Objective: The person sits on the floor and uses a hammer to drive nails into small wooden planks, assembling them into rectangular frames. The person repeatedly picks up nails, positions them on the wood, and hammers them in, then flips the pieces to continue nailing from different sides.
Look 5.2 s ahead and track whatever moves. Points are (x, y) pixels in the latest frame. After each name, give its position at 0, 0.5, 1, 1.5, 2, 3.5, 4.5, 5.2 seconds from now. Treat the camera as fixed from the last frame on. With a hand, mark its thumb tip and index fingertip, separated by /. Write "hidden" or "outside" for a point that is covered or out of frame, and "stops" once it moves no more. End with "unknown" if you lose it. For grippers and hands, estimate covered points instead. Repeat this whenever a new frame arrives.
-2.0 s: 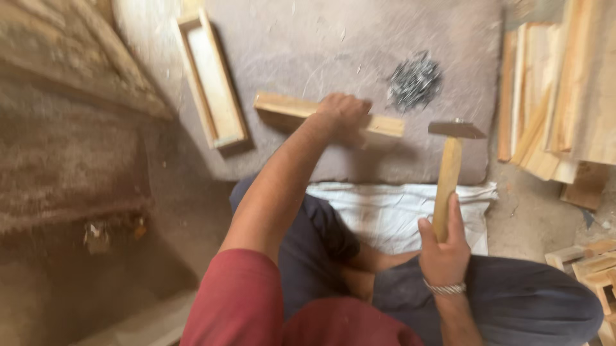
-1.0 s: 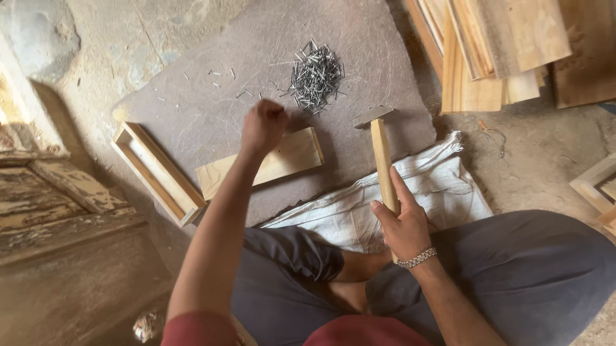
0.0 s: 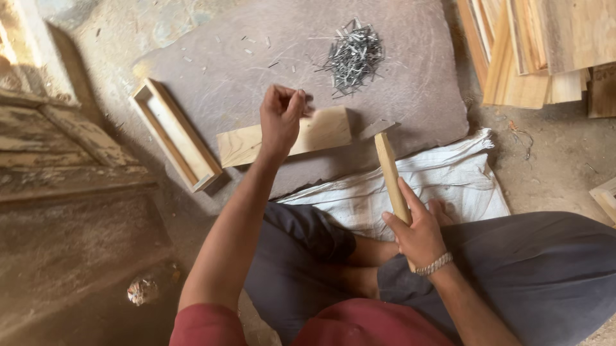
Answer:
hammer with wooden handle: (392, 181) (400, 170) (377, 190) (379, 197) (376, 199) (347, 197) (431, 160) (422, 164)
wooden box with grained base plank: (284, 137) (284, 137) (278, 140) (238, 148) (265, 148) (267, 127) (287, 139) (254, 143)
left hand: (299, 92)/(296, 98) (301, 160)/(291, 147) (233, 155)/(213, 161) (239, 156)/(176, 137) (289, 158)/(255, 124) (280, 129)/(246, 102) (336, 156)/(308, 102) (295, 154)/(198, 107)
right hand: (382, 216)/(399, 178) (389, 201)/(405, 168) (372, 220)/(386, 182) (373, 223)/(383, 186) (374, 225)/(381, 191) (374, 266)/(377, 214) (420, 184)/(436, 154) (407, 196)/(429, 159)

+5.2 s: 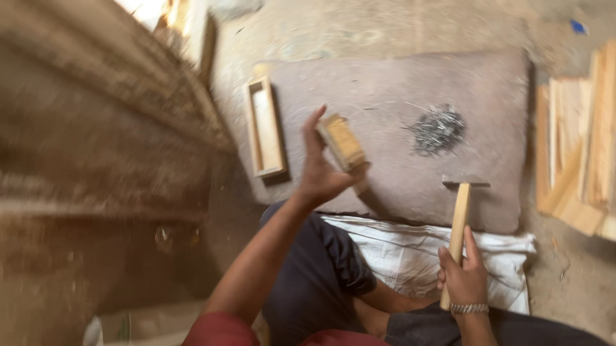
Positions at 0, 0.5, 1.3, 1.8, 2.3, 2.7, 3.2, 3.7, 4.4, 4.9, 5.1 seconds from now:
hammer with wooden handle: (459, 229) (424, 211) (462, 195) (433, 210) (479, 228) (468, 222) (463, 214) (414, 232) (437, 222) (436, 214) (436, 214)
wooden box with grained base plank: (344, 149) (328, 158) (332, 157) (337, 156) (322, 163) (331, 164) stops
small metal nail: hidden hidden hidden hidden hidden hidden hidden (368, 161) (383, 156) stops
left hand: (371, 169)/(322, 106) (358, 168)/(315, 123) (362, 168)/(321, 123) (366, 169)/(328, 122) (378, 177)/(381, 140) (395, 186)/(391, 139) (403, 151)/(397, 145) (370, 161)/(371, 154) (383, 155)/(387, 150) stops
right hand: (438, 251)/(466, 228) (420, 286)/(447, 252) (449, 290)/(475, 240) (429, 287)/(450, 238) (457, 252)/(491, 225) (454, 235)/(477, 216) (447, 227)/(470, 211) (403, 255)/(419, 226) (422, 244)/(447, 220) (386, 168)/(392, 160) (394, 177)/(405, 162)

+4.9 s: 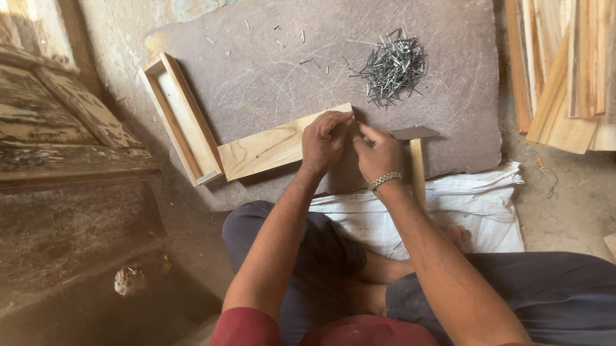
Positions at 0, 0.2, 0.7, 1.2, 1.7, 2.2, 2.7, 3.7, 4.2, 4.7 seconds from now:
hammer with wooden handle: (419, 181) (419, 181) (416, 192) (382, 171) (383, 168) (378, 172) (397, 188) (430, 207) (425, 200) (446, 170)
small metal nail: hidden hidden hidden hidden hidden hidden hidden hidden (328, 165) (332, 121)
left hand: (347, 122)/(350, 115) (347, 121)/(350, 113) (351, 126)/(353, 117) (355, 130)/(332, 90) (355, 130)/(326, 89) (339, 129)/(328, 98) (340, 123)/(329, 106) (368, 184)/(366, 179) (328, 167)/(330, 159) (330, 120)/(332, 116)
right hand: (353, 136)/(357, 122) (365, 147)/(374, 125) (411, 218)/(407, 204) (380, 212)/(395, 176) (384, 213)/(395, 180) (386, 211)/(397, 179) (404, 217)/(413, 203) (415, 232)/(435, 200) (412, 227)/(432, 198) (420, 229)/(448, 212)

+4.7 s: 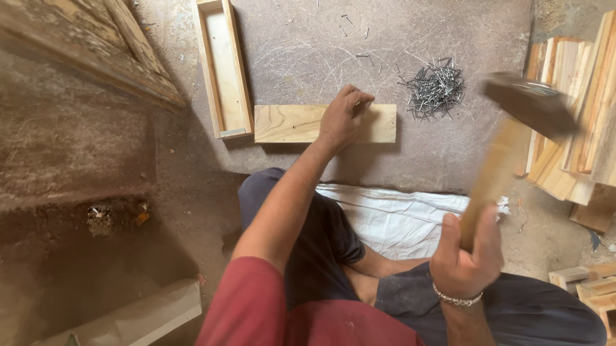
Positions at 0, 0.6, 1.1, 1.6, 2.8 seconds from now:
hammer with wooden handle: (494, 168) (434, 187) (425, 196) (430, 186) (397, 140)
left hand: (369, 103)/(371, 99) (364, 100)/(368, 89) (361, 100)/(368, 89) (361, 104)/(368, 93) (369, 106)/(354, 64)
right hand: (448, 217)/(484, 205) (413, 216)/(436, 198) (378, 108)/(375, 103) (409, 207)/(442, 197) (392, 180)/(406, 151)

